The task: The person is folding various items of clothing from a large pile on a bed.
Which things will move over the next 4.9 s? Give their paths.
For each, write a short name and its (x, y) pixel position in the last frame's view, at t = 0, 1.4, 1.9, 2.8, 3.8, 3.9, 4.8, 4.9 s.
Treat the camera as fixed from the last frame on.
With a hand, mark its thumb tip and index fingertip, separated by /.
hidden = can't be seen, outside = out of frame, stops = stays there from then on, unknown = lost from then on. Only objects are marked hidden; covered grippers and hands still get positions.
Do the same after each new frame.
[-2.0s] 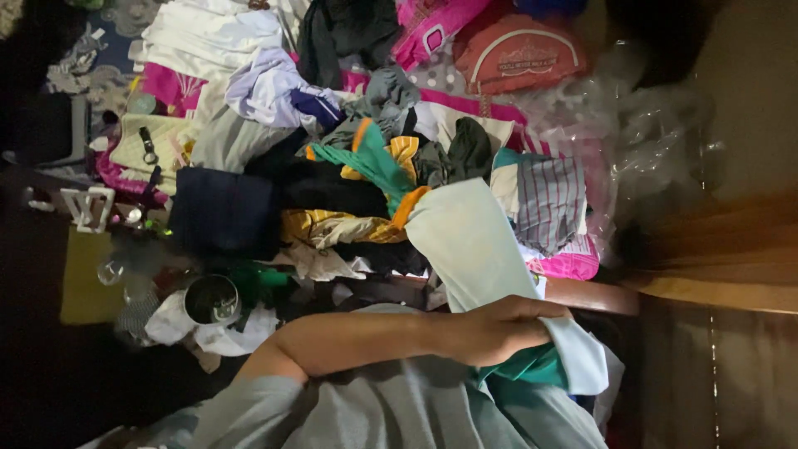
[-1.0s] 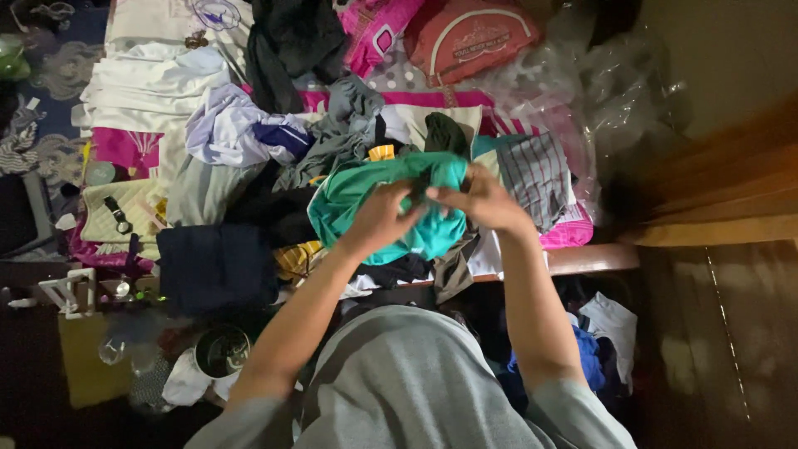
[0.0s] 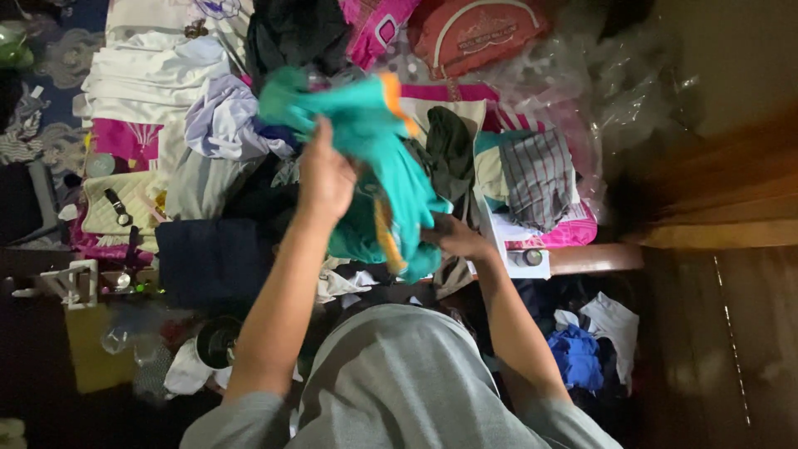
teal long-sleeved shirt with orange collar and cuffs: (380, 175) (373, 230) (375, 221) (364, 217) stops
left hand: (319, 120)/(345, 113) (373, 190)/(378, 187) (386, 198)/(391, 199) (378, 212)/(386, 210) (374, 227)/(381, 208) (358, 221)/(360, 207) (406, 250)/(396, 227) (404, 241)/(384, 252)
right hand: (420, 238)/(413, 220) (388, 204)/(390, 192) (416, 182)/(408, 188) (401, 197)/(400, 199) (399, 223)/(391, 202) (415, 225)/(401, 208) (431, 209)/(427, 213) (440, 202)/(436, 206)

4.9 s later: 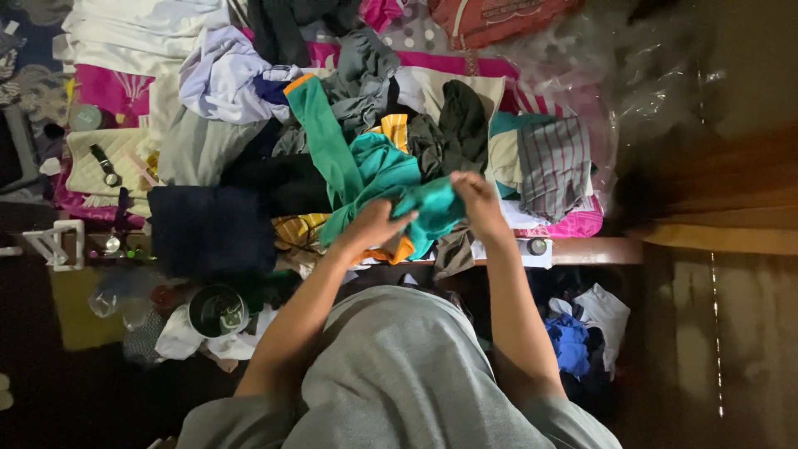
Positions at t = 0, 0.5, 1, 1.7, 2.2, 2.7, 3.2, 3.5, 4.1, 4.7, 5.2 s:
teal long-sleeved shirt with orange collar and cuffs: (380, 190) (393, 197) (394, 193) (395, 196) (394, 190) (394, 182) (401, 179) (403, 179) (391, 173) (382, 174) (383, 176)
left hand: (415, 218)/(393, 227) (389, 202)/(389, 177) (384, 238)/(374, 229) (368, 250)/(367, 245) (348, 233)/(343, 229) (403, 236)/(390, 217) (386, 212)/(383, 203) (381, 211)/(376, 206) (399, 222)/(391, 202) (403, 232)/(395, 217) (393, 239)/(402, 220)
right hand: (456, 180)/(451, 183) (447, 191)/(442, 177) (441, 226)/(441, 209) (423, 251)/(422, 245) (469, 205)/(467, 206) (441, 214)/(438, 209) (473, 202)/(476, 194) (455, 212)/(455, 202) (415, 220)/(409, 213) (411, 233)/(411, 220) (403, 237)/(407, 234)

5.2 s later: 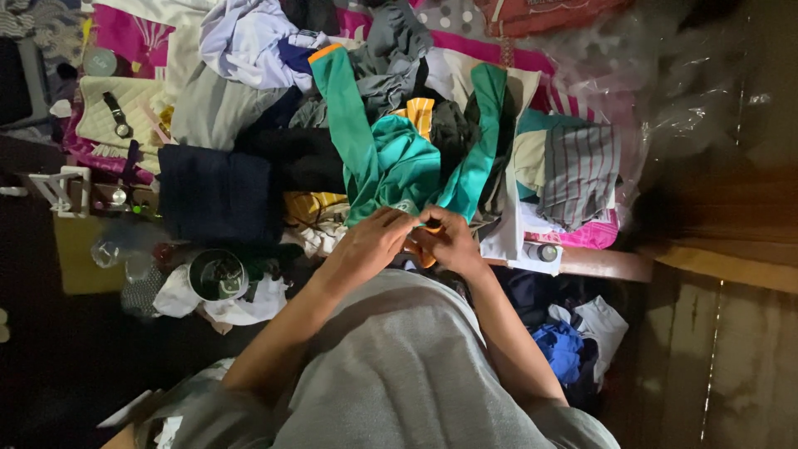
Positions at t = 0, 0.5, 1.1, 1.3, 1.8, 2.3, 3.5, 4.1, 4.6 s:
teal long-sleeved shirt with orange collar and cuffs: (401, 168) (404, 163) (405, 160) (404, 160) (408, 164) (413, 167) (403, 182) (406, 187) (394, 182)
left hand: (405, 236)/(416, 218) (403, 221)/(406, 205) (406, 208)/(412, 196) (407, 206)/(410, 198) (405, 212)/(400, 197) (402, 213)/(391, 192) (350, 108)/(382, 109) (374, 168)/(374, 149) (341, 165)/(334, 152)
right hand: (413, 233)/(418, 231) (410, 227)/(413, 213) (424, 213)/(419, 202) (423, 215)/(420, 205) (432, 190)/(431, 188) (443, 180)/(438, 187) (439, 209)/(431, 189) (481, 193)/(501, 172) (459, 196)/(463, 185)

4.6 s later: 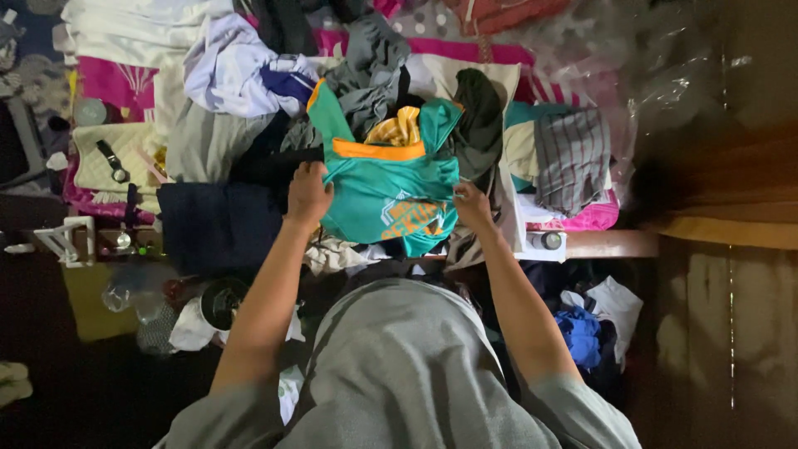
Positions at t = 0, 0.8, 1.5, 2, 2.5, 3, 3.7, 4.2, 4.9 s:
teal long-sleeved shirt with orange collar and cuffs: (387, 193) (383, 202) (386, 206) (414, 207) (430, 223) (445, 250) (444, 294) (389, 170) (396, 177)
left hand: (332, 183)/(323, 172) (323, 198)/(319, 191) (310, 208)/(304, 204) (286, 196)/(273, 187) (227, 217)/(216, 206) (288, 244)/(268, 239) (242, 267)/(224, 248) (314, 138)/(284, 115) (278, 243)/(267, 238)
right hand: (453, 198)/(455, 188) (431, 213)/(431, 208) (465, 191)/(466, 187) (526, 185)/(521, 172) (643, 143)/(641, 142) (664, 175)/(665, 173) (640, 172)/(644, 172) (476, 115)/(481, 111) (467, 263)/(473, 267)

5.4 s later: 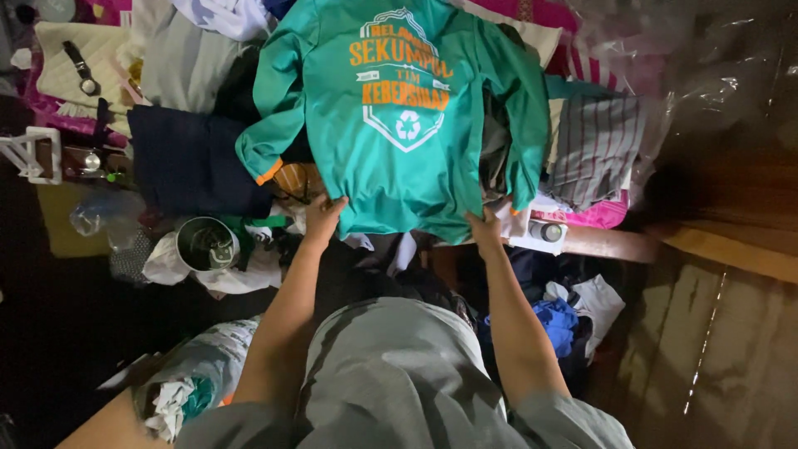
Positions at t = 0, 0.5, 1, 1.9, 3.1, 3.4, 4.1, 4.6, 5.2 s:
teal long-sleeved shirt with orange collar and cuffs: (399, 112) (398, 122) (400, 132) (391, 116) (393, 101) (394, 105) (395, 97) (405, 98) (425, 89)
left hand: (345, 198)/(342, 205) (326, 211)/(325, 204) (306, 237)/(290, 241) (173, 156)/(186, 165) (355, 173)/(340, 154) (324, 191)/(311, 190) (326, 194)/(309, 194) (364, 219)/(359, 214) (422, 214)/(419, 196)
right hand: (466, 214)/(469, 206) (481, 225)/(481, 223) (490, 236)/(489, 230) (454, 221)/(454, 224) (467, 16)/(476, 20) outside/(483, 7) (508, 1)/outside outside (505, 30)/outside

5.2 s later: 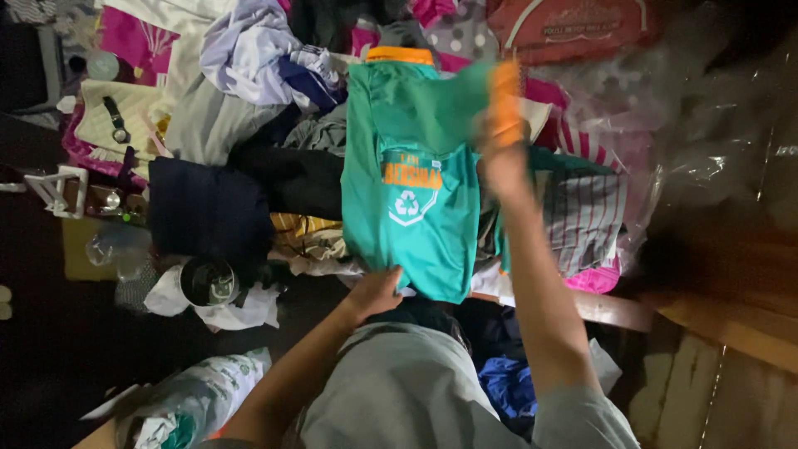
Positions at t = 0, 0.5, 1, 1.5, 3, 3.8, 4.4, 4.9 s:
teal long-sleeved shirt with orange collar and cuffs: (409, 181) (413, 178) (416, 180) (417, 173) (429, 187) (400, 176) (392, 170) (400, 173)
left hand: (402, 291)/(400, 274) (373, 273)/(375, 265) (363, 272)/(357, 267) (350, 273)/(346, 273) (429, 102)/(417, 61) (253, 31)/outside (393, 238)/(385, 236) (380, 287)/(380, 279)
right hand: (481, 139)/(484, 113) (380, 292)/(362, 266) (385, 290)/(380, 267) (495, 258)/(492, 257) (473, 275)/(475, 273) (402, 276)/(410, 258) (394, 296)/(394, 290) (425, 283)/(427, 279)

